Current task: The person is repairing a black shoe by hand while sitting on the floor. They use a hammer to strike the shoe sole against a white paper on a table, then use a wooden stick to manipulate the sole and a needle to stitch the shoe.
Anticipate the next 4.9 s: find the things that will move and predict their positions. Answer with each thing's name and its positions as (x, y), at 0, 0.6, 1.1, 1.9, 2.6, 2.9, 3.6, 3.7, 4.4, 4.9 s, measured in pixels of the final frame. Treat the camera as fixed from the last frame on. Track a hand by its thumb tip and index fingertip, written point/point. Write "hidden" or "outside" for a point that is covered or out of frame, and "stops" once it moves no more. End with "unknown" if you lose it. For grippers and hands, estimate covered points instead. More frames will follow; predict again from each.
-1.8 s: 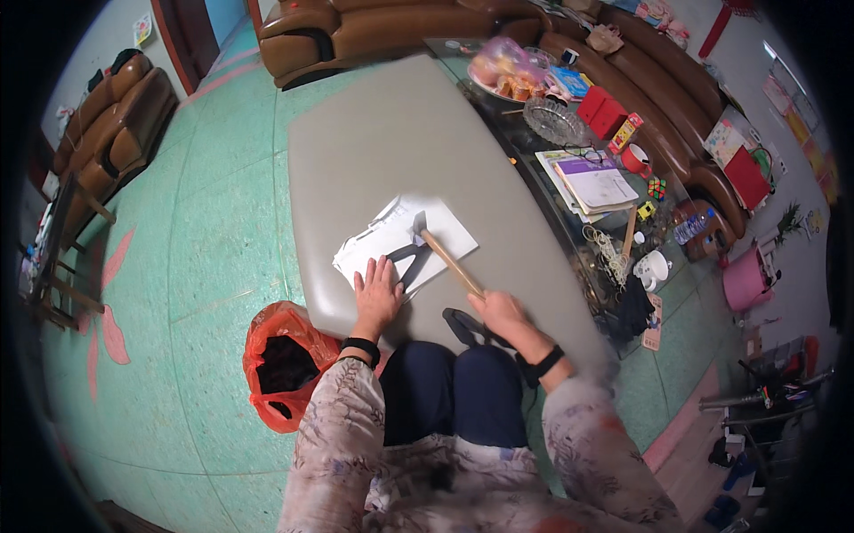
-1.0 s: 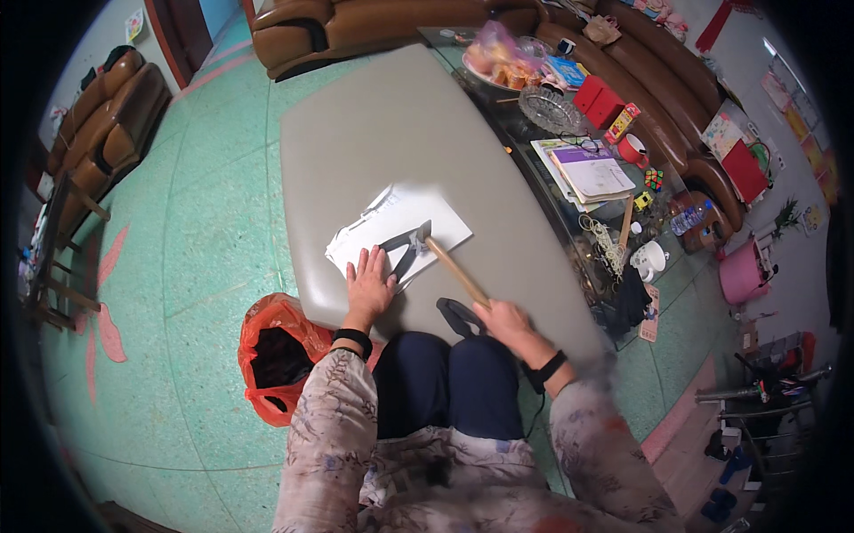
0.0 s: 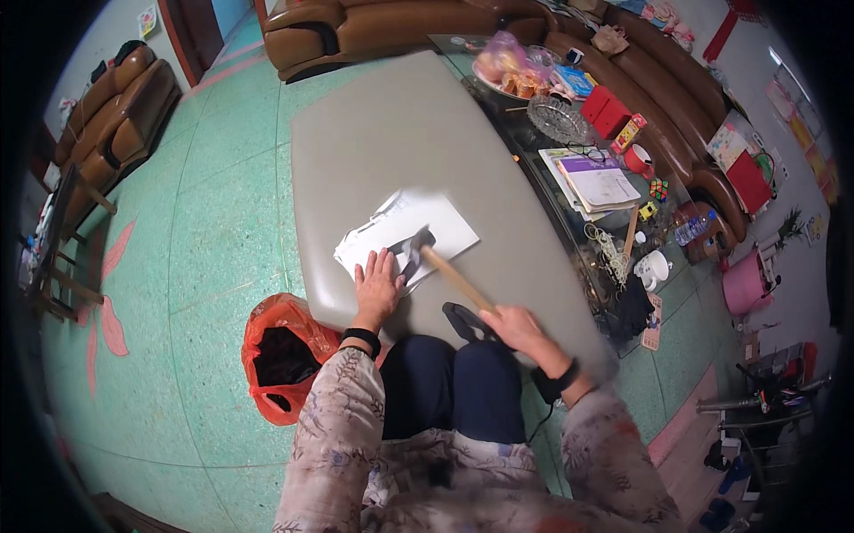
wooden-handled hammer: (455, 277) (449, 260) (439, 270) (464, 273) (458, 276) (450, 288) (438, 256) (434, 267) (490, 262) (510, 284)
black fabric shoe piece: (412, 247) (415, 253) (424, 245) (414, 245) (412, 245) (417, 244) (418, 248) (421, 243) (399, 248) (495, 291)
thin wooden stick: hidden hidden (532, 331) (540, 332) (547, 332) (548, 330) (531, 327) (529, 327) (555, 325) (612, 342)
left hand: (403, 278)/(390, 254) (403, 279)/(390, 253) (402, 280)/(389, 256) (403, 280)/(392, 254) (402, 280)/(391, 253) (399, 276)/(390, 253) (403, 279)/(389, 255) (403, 279)/(389, 255) (383, 253)/(378, 247) (484, 303)/(478, 303)
right hand: (482, 315)/(496, 322) (470, 297)/(484, 303) (459, 303)/(475, 308) (486, 308)/(500, 312) (481, 311)/(497, 314) (480, 316)/(498, 321) (464, 298)/(480, 304) (459, 302)/(476, 306) (505, 301)/(519, 302) (511, 313)/(505, 323)

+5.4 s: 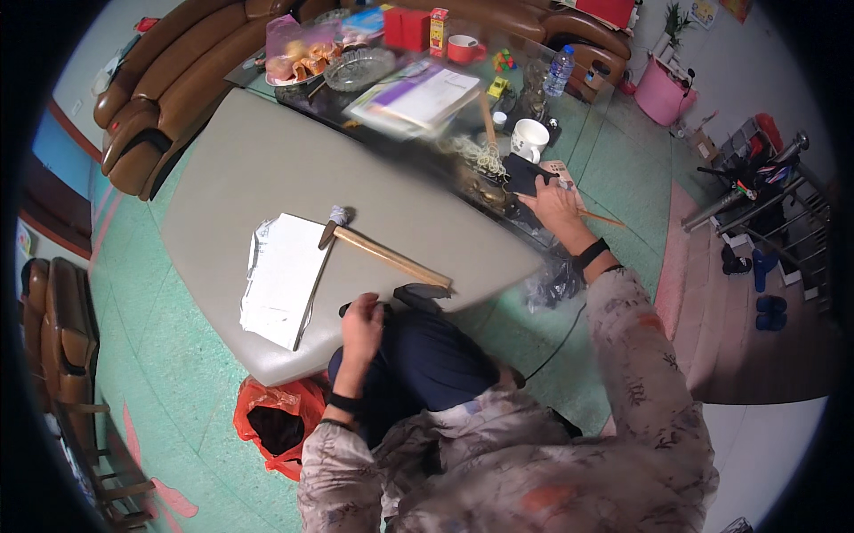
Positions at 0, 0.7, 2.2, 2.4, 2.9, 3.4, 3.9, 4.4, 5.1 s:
black fabric shoe piece: (364, 310) (405, 301) (401, 328) (402, 315) (387, 317) (390, 326) (390, 332) stops
thin wooden stick: (592, 216) hidden (414, 323) (419, 316) (407, 317) (406, 332) (420, 334) (415, 342) (406, 334)
left hand: (378, 303)/(376, 296) (397, 298)/(398, 293) (387, 319)/(394, 321) (398, 318)/(396, 315) (394, 321)/(391, 311) (397, 324)/(390, 315) (379, 330)/(381, 322) (371, 335)/(376, 330) (375, 332)/(378, 329)
right hand: (528, 193)/(546, 184) (420, 306)/(430, 301) (417, 324)/(430, 326) (416, 319)/(426, 325) (410, 321)/(419, 325) (405, 332)/(413, 334) (410, 333)/(416, 331) (413, 342)/(422, 339) (403, 341)/(415, 342)

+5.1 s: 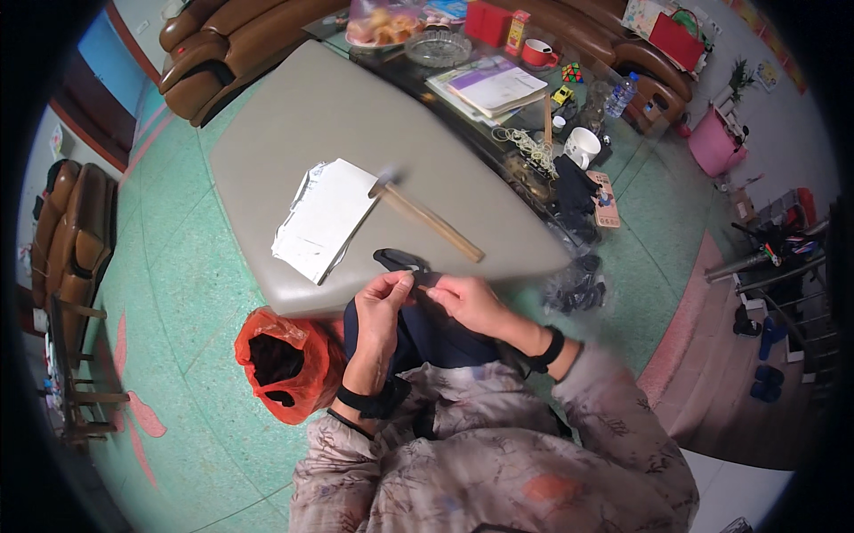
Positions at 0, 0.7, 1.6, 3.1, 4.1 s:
black fabric shoe piece: (420, 285) (413, 285) (436, 300) (435, 333) (450, 370)
thin wooden stick: (435, 286) (429, 278) hidden (487, 314) (512, 340)
left hand: (407, 276)/(410, 275) (408, 272)/(406, 267) (415, 281)/(418, 278) (425, 318)/(426, 316) (434, 363)/(435, 361)
right hand: (431, 291)/(441, 297) (426, 284)/(438, 285) (430, 277)/(433, 278) (454, 322)/(461, 322) (475, 360)/(470, 347)

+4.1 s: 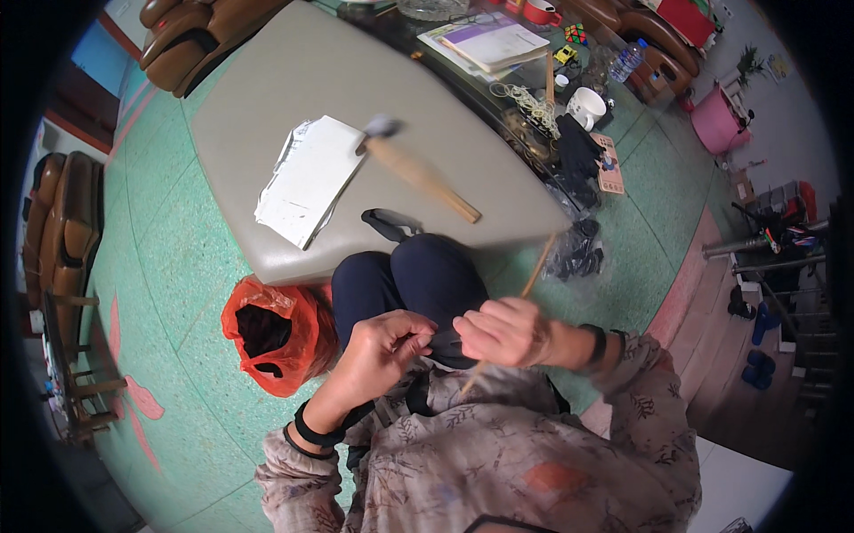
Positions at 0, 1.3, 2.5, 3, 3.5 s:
black fabric shoe piece: (444, 344) (442, 347) (445, 327) stops
left hand: (427, 336)/(428, 334) (422, 339)/(422, 331) (421, 327)/(424, 323) (423, 324)/(426, 315) (429, 321)/(429, 310)

